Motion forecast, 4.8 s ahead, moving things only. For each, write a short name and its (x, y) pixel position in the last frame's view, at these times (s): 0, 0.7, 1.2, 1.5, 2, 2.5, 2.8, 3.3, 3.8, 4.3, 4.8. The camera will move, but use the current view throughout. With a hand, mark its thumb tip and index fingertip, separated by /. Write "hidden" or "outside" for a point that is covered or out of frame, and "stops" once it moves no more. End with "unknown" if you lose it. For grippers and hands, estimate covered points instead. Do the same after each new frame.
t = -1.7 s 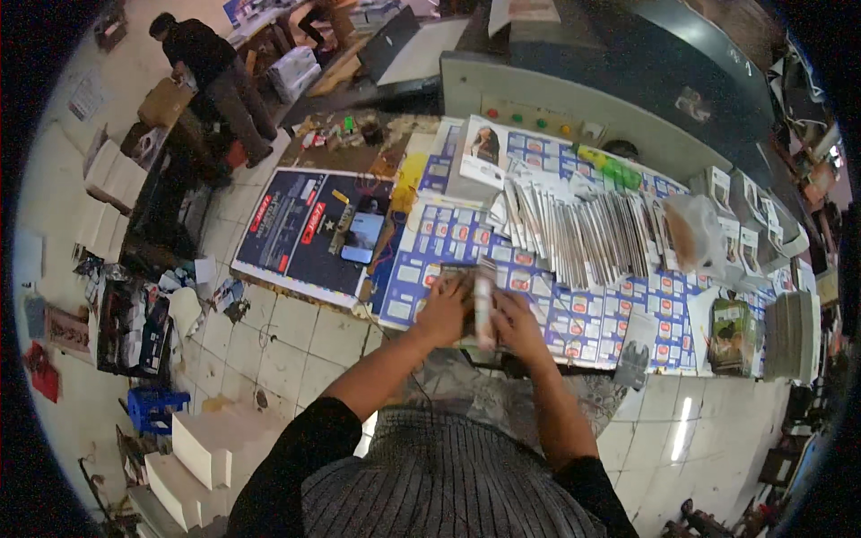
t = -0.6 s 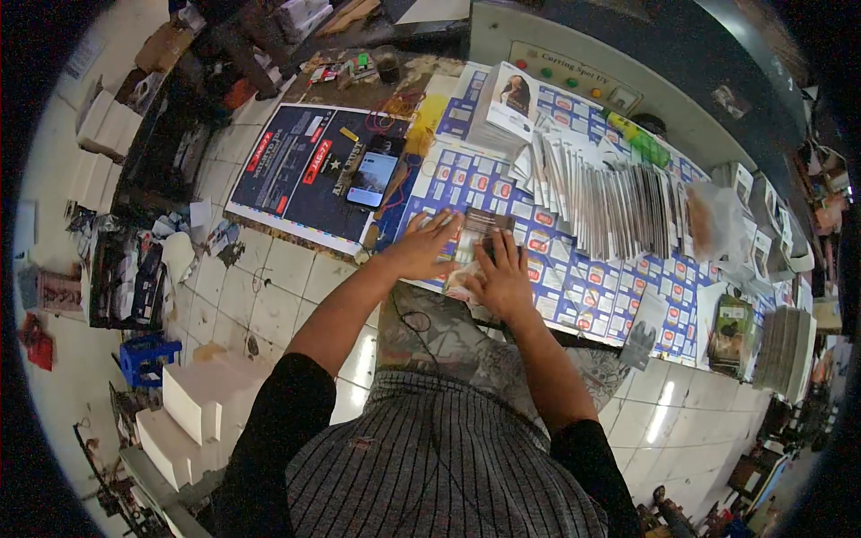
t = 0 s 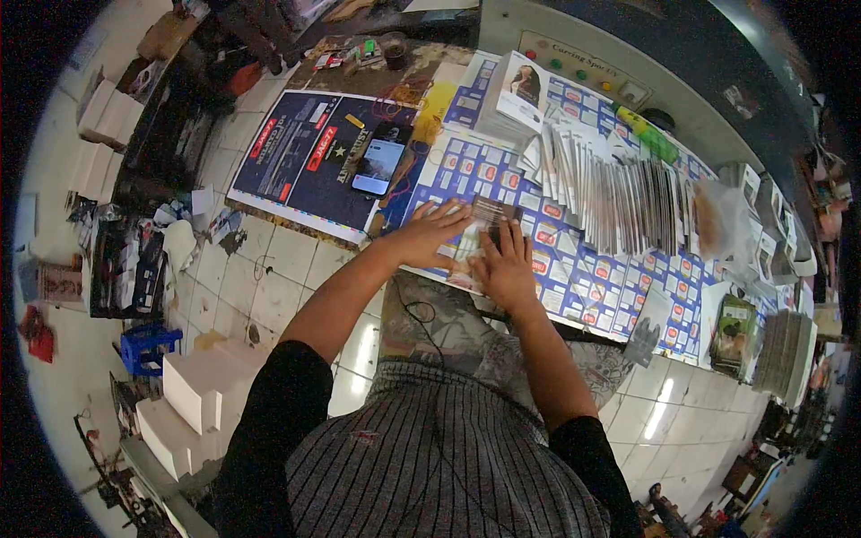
folded printed card with a woman's photo: (480, 243) (483, 245) (477, 243) (475, 245) (475, 247) (474, 244) (473, 243) (481, 244) (625, 236) (662, 209) (679, 222)
right hand: (474, 257)/(484, 227) (473, 257)/(484, 229) (473, 254)/(481, 228) (512, 255)/(526, 228) (527, 270)/(539, 242) (541, 219)/(544, 197) (525, 288)/(517, 265) (507, 248)/(521, 229) (643, 257)/(642, 250) (659, 220)/(672, 216) (639, 346)/(644, 351)

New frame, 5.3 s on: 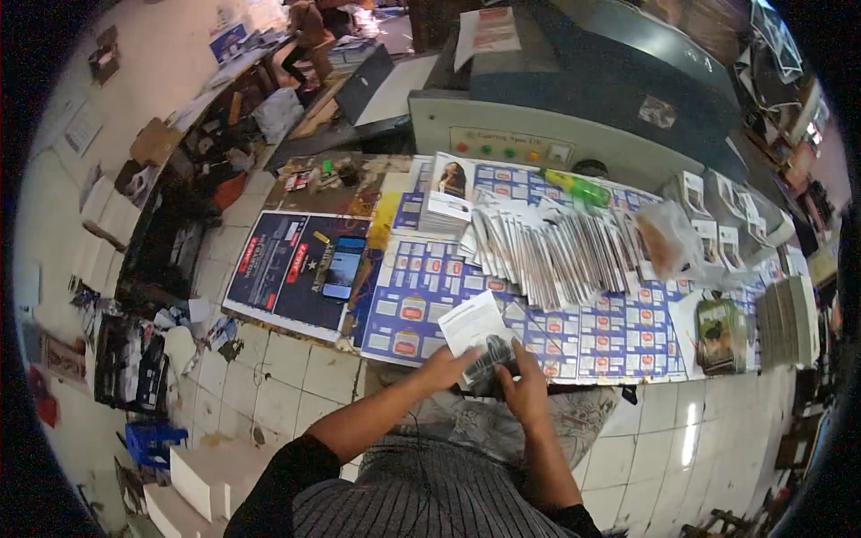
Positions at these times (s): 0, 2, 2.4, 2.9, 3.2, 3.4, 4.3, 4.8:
folded printed card with a woman's photo: (480, 340) (444, 325) (432, 323) (435, 324) (435, 324) (436, 323) (430, 328) (438, 326)
left hand: (479, 347)/(484, 334) (428, 333)/(429, 305) (418, 328)/(420, 307) (421, 334)/(423, 300) (420, 350)/(425, 302) stops
right hand: (497, 365)/(513, 338) (457, 332)/(464, 304) (432, 341)/(438, 308) (433, 342)/(443, 308) (440, 336)/(442, 308) (441, 333)/(442, 308) (443, 321)/(444, 300) (445, 322)/(450, 297)

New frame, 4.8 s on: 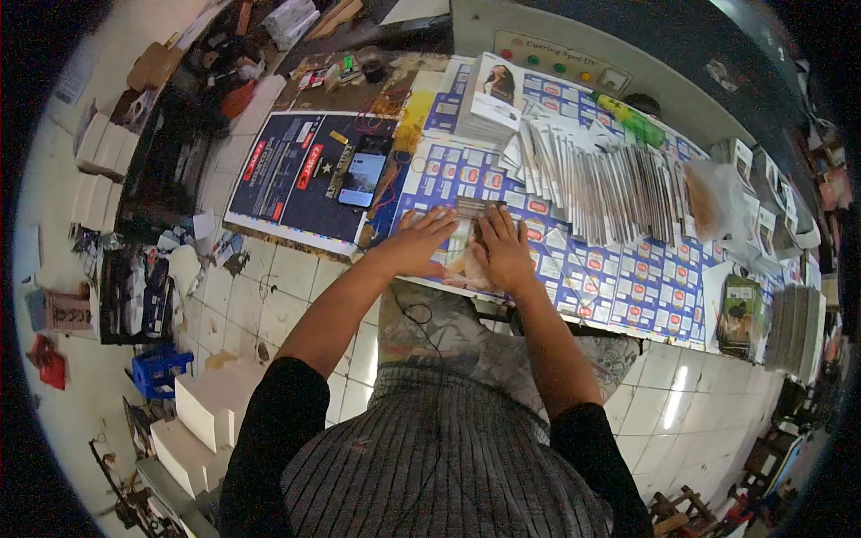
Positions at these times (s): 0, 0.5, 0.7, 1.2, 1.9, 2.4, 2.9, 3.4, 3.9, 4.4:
folded printed card with a woman's photo: (471, 245) (470, 243) (468, 244) (470, 244) (458, 243) (451, 246) (460, 235) (704, 189) hidden hidden
left hand: (437, 270)/(453, 219) (436, 270)/(477, 231) (432, 268)/(477, 232) (433, 271)/(476, 234) (432, 269)/(459, 230) (447, 241)/(438, 206) (473, 235)/(468, 227) (463, 236)/(461, 207) (466, 242)/(467, 212) (461, 247)/(459, 219)
right hand: (477, 241)/(485, 213) (525, 262)/(542, 235) (509, 244)/(518, 217) (513, 222)/(511, 196) (498, 261)/(520, 233) (464, 252)/(479, 233) (473, 257)/(484, 237) (691, 228)/(701, 214) (644, 264)/(651, 256) (475, 234)/(475, 224)

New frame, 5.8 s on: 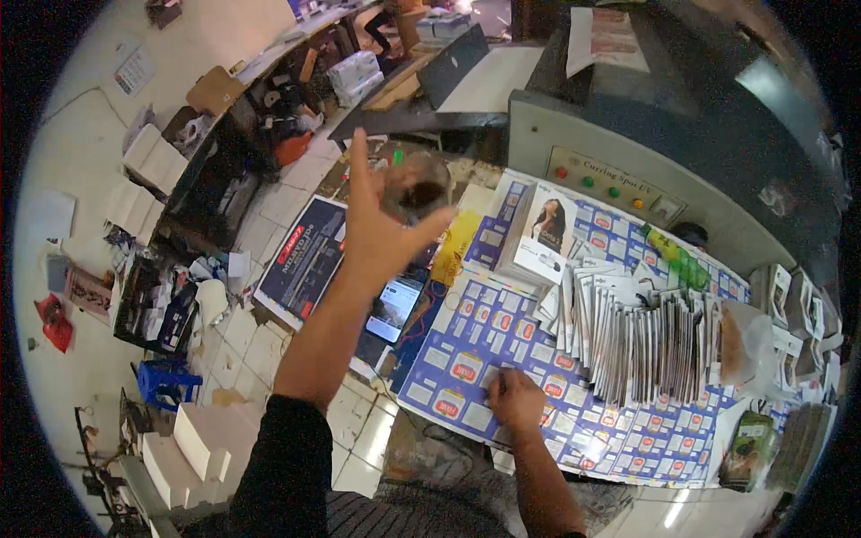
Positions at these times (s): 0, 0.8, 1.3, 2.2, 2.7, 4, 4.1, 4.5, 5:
glass of dark coffee: (417, 188) hidden hidden outside (426, 150) hidden hidden hidden hidden
right hand: (496, 376)/(502, 373) (493, 366)/(502, 367) (493, 365)/(500, 361) (496, 372)/(503, 371) (492, 378)/(500, 380) (482, 372)/(496, 365) (486, 365)/(498, 356) (688, 440)/(691, 435) (742, 445)/(757, 448)

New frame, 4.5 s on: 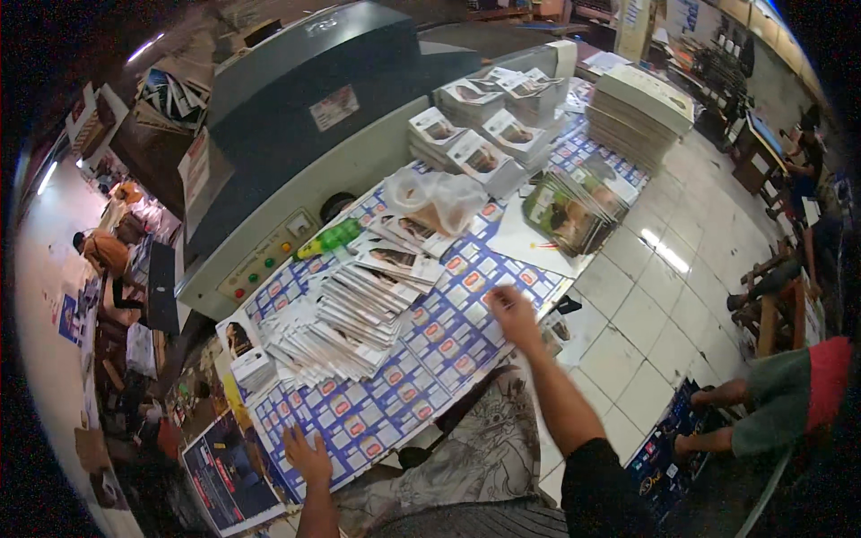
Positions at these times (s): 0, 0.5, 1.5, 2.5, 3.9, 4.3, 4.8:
stack of green printed cards: (568, 214) (566, 217) (388, 407) (317, 449) (337, 430) (335, 429) (324, 420)
left hand: (317, 433)/(293, 424) (314, 440)/(292, 429) (369, 438)/(352, 407) (298, 453)/(314, 434) (322, 420)/(324, 422) (323, 419)/(326, 423) (314, 422)/(319, 419)
right hand: (487, 298)/(490, 289) (569, 216)/(586, 195) (399, 428)/(401, 405) (382, 452)/(387, 461) (224, 406)/(225, 401) (237, 396)/(231, 382) (321, 396)/(313, 376)

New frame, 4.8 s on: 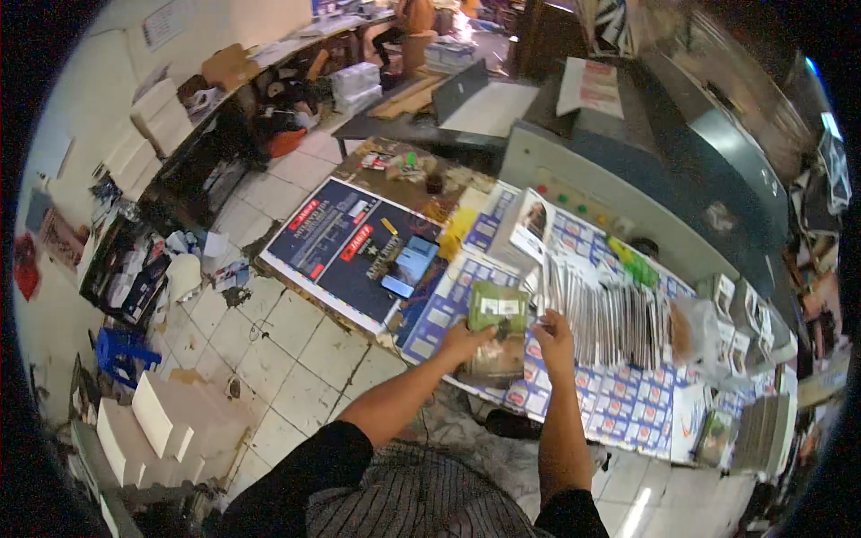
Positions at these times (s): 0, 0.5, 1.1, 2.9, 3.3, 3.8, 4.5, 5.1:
stack of green printed cards: (495, 332) (539, 354) (518, 344) (512, 381) (510, 325) (510, 326) stops
left hand: (496, 327)/(488, 325) (534, 353)/(523, 322) (517, 356)/(506, 307) (485, 367)/(502, 359) (499, 350)/(493, 298) (493, 369)/(494, 314) (479, 378)/(491, 335) (494, 288)/(520, 303)
right hand: (532, 326)/(541, 309) (544, 368)/(553, 353) (517, 359)/(546, 332) (529, 395)/(520, 374) (506, 362)/(537, 321) (498, 362)/(538, 317) (495, 372)/(538, 323) (497, 370)/(536, 326)

